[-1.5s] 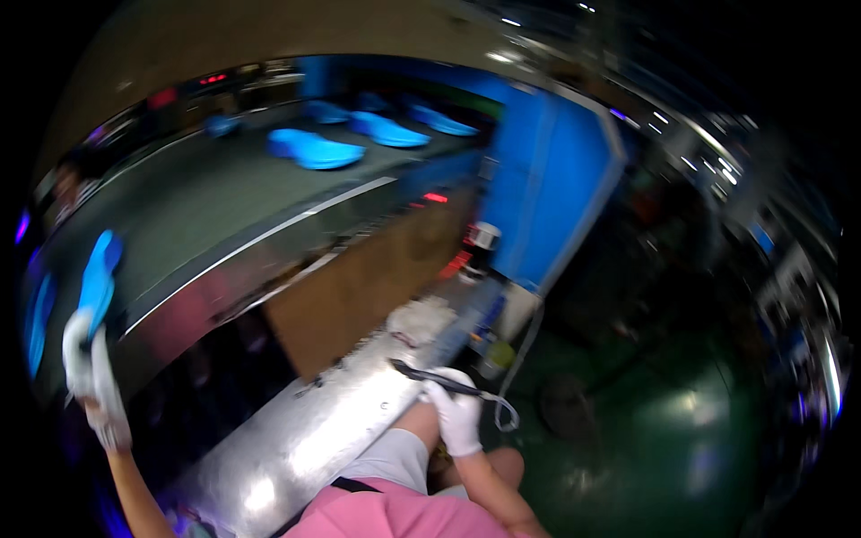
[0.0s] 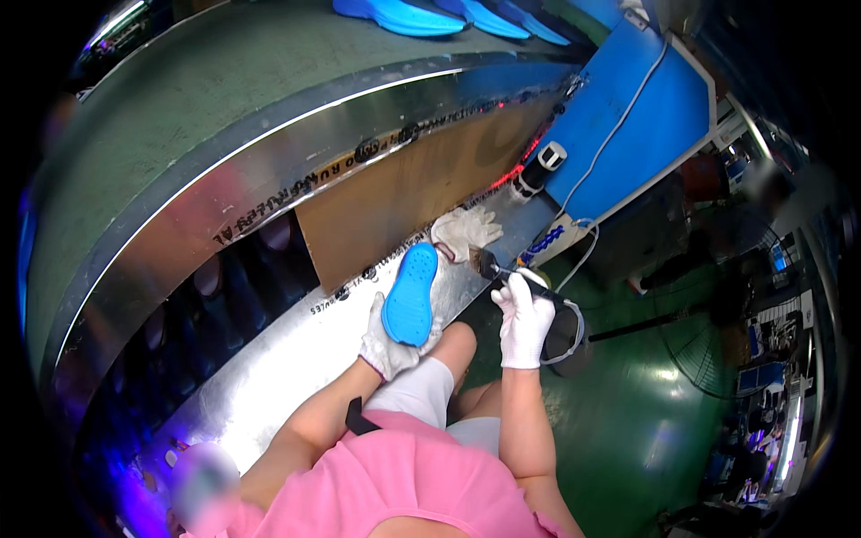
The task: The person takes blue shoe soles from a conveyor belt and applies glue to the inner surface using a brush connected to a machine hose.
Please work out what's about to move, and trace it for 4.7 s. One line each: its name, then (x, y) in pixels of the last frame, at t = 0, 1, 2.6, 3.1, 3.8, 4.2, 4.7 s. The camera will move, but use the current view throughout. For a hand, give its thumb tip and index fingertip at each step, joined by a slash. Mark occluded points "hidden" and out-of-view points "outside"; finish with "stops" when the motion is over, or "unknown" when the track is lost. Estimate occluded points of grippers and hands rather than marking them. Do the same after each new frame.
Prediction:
black glue brush with hose: (518, 281) (555, 257) (552, 271) (532, 267) (530, 271) (525, 276) (517, 272)
blue shoe sole: (410, 293) (457, 280) stops
left hand: (377, 295)/(425, 302) (416, 284)/(483, 288) (412, 279)/(482, 278) (410, 281)/(479, 275) (409, 283)/(484, 282) (411, 283)/(485, 283) (408, 280)/(479, 277)
right hand: (516, 276)/(517, 268) (557, 250)/(560, 244) (539, 263)/(548, 259) (528, 263)/(537, 259) (520, 268)/(531, 264) (521, 270)/(531, 266) (511, 269)/(523, 265)

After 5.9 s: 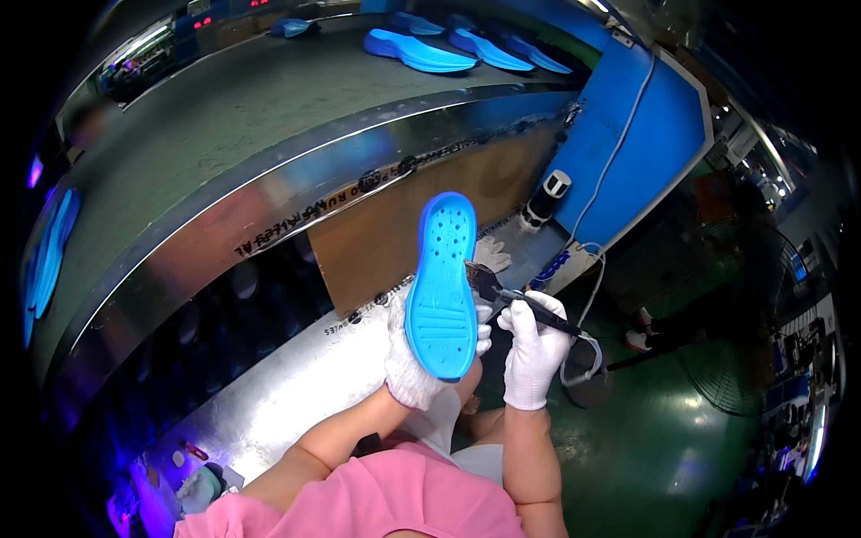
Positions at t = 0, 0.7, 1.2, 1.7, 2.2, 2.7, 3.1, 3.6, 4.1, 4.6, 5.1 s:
black glue brush with hose: (518, 301) (540, 305) (544, 306) (542, 311) (542, 306) (540, 310) (536, 310) (536, 314) (536, 310) stops
blue shoe sole: (443, 286) (466, 305) stops
left hand: (391, 297)/(465, 291) (414, 308)/(489, 309) (414, 308)/(494, 312) (418, 309)/(497, 315) (418, 310)/(498, 313) (416, 311)/(496, 314) (416, 312)/(494, 315) (418, 312)/(495, 317) (418, 312)/(495, 317) (416, 312)/(495, 316) (412, 316)/(487, 316)
right hand: (514, 305)/(524, 298) (545, 306)/(549, 300) (553, 312)/(562, 304) (556, 312)/(559, 305) (553, 305)/(560, 303) (540, 311)/(554, 307) (537, 312)/(551, 309) (537, 313)/(551, 310) (539, 312)/(549, 308) (535, 311)/(549, 305) (519, 309)/(536, 302)

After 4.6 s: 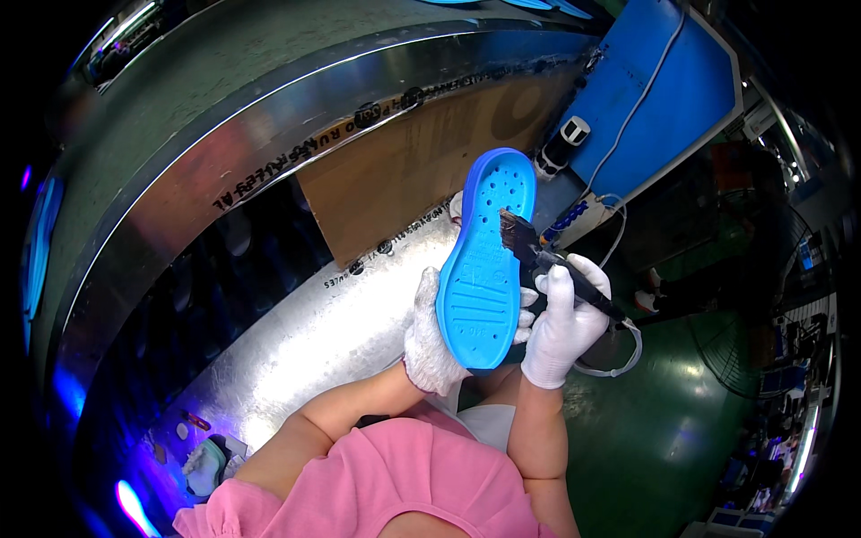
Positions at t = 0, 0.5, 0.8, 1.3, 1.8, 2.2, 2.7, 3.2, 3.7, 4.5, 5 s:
black glue brush with hose: (554, 266) (553, 262) (479, 326) (517, 297) (490, 330) (470, 319) (456, 317) (458, 329) (470, 340) (474, 325) (533, 309)
blue shoe sole: (486, 260) (486, 256) (466, 243) (480, 261) (460, 251) (456, 237) (464, 265) (452, 263) (440, 265) (448, 252) outside
left hand: (422, 264)/(512, 269) (418, 268)/(503, 269) (409, 257)/(492, 256) (414, 274)/(476, 270) (399, 255)/(487, 268) (396, 226)/(473, 233) (438, 242)/(467, 237) (442, 229)/(464, 216) (436, 232)/(462, 214) (424, 206)/(453, 204) (283, 21)/(376, 6)
right hand: (559, 267)/(574, 261) (541, 263)/(560, 256) (476, 324)/(486, 310) (497, 304)/(512, 289) (466, 338)/(476, 326) (464, 331)/(469, 316) (445, 339)/(440, 320) (456, 342)/(447, 324) (475, 340)/(464, 324) (463, 344)/(466, 325) (531, 321)/(546, 296)

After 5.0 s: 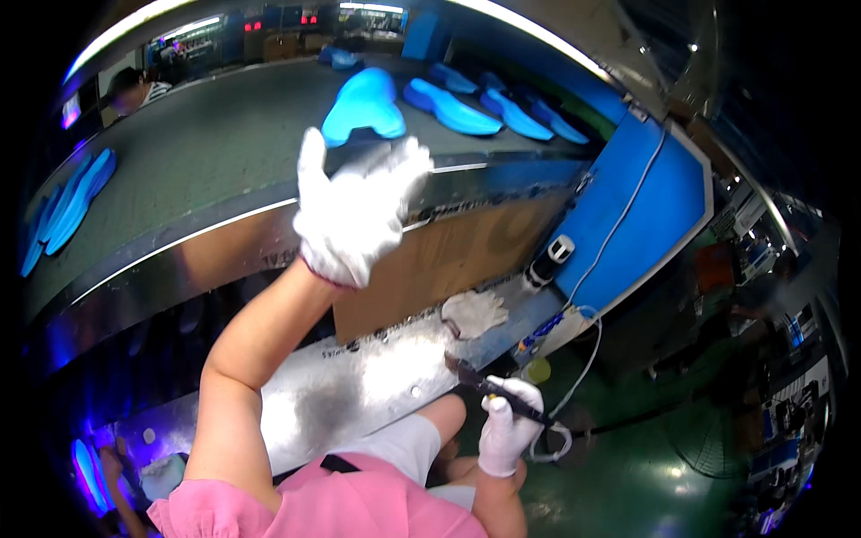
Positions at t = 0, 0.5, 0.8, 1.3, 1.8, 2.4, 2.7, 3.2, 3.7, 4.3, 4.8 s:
black glue brush with hose: (498, 391) (505, 388) (508, 361) (537, 326) (554, 317) (538, 332) (517, 331) (497, 344) (485, 342) (494, 344) (493, 342)
blue shoe sole: (363, 108) (337, 141) stops
blue shoe sole: (81, 200) (81, 200) (81, 200) (100, 191) (128, 179) (387, 378) (398, 360) (416, 359) (416, 359) (438, 351) (439, 344)
left hand: (348, 137)/(412, 141) (532, 170)/(509, 147) (334, 162)/(328, 151) unknown
right hand: (495, 400)/(510, 383) (500, 390)/(511, 377) (516, 362)/(514, 351) (536, 317)/(537, 315) (559, 313)/(560, 314) (541, 323)/(540, 322) (517, 323)/(518, 321) (492, 336)/(496, 335) (481, 336)/(486, 336) (489, 337)/(495, 336) (489, 337)/(497, 337)

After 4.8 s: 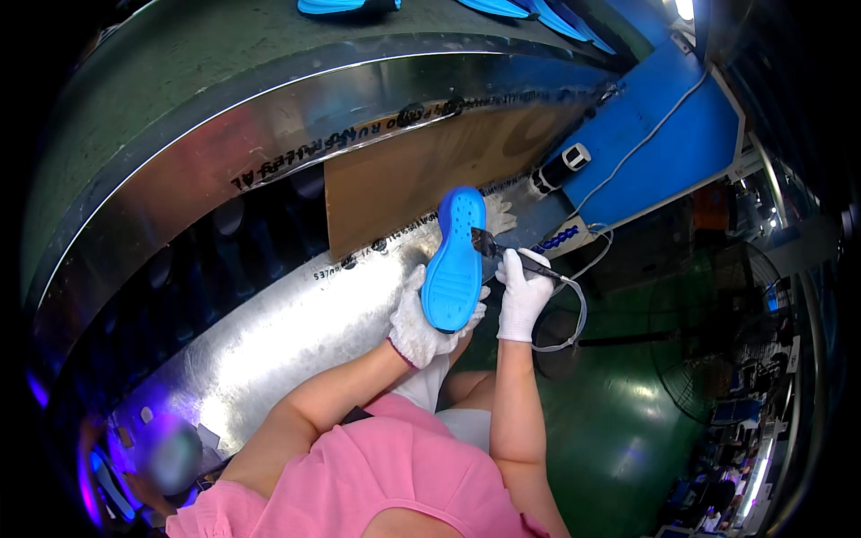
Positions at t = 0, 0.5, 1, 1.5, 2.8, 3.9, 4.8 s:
black glue brush with hose: (514, 258) (478, 289) (515, 300) (447, 337) (460, 338) (520, 341) (516, 342)
blue shoe sole: (455, 260) (453, 249) (463, 260) (451, 251) (479, 286) (472, 255) outside
left hand: (420, 266)/(474, 272) (423, 259)/(465, 261) (409, 274)/(469, 279) (393, 263)/(466, 273) (439, 251)/(455, 262) (432, 208)/(452, 235) unknown
right hand: (510, 253)/(517, 252) (469, 286)/(480, 283) (489, 297)/(506, 288) (446, 328)/(462, 318) (454, 349)/(453, 332) (504, 338)/(509, 321) (522, 357)/(533, 329)

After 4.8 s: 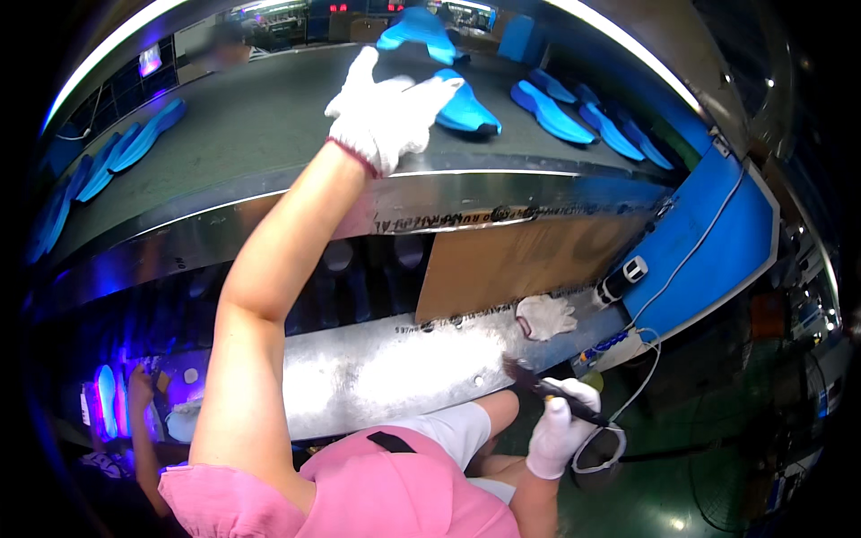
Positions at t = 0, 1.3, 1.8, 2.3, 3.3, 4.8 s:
black glue brush with hose: (552, 391) (572, 351) (605, 360) (604, 365) (568, 356) (626, 380)
blue shoe sole: (417, 34) (391, 56) stops
blue shoe sole: (148, 134) hidden hidden (482, 356) (490, 351) (520, 393)
right hand: (554, 402)/(567, 385) (564, 346)/(569, 342) (606, 354)/(608, 352) (614, 360)/(615, 358) (570, 354)/(572, 354) (628, 374)/(632, 373)

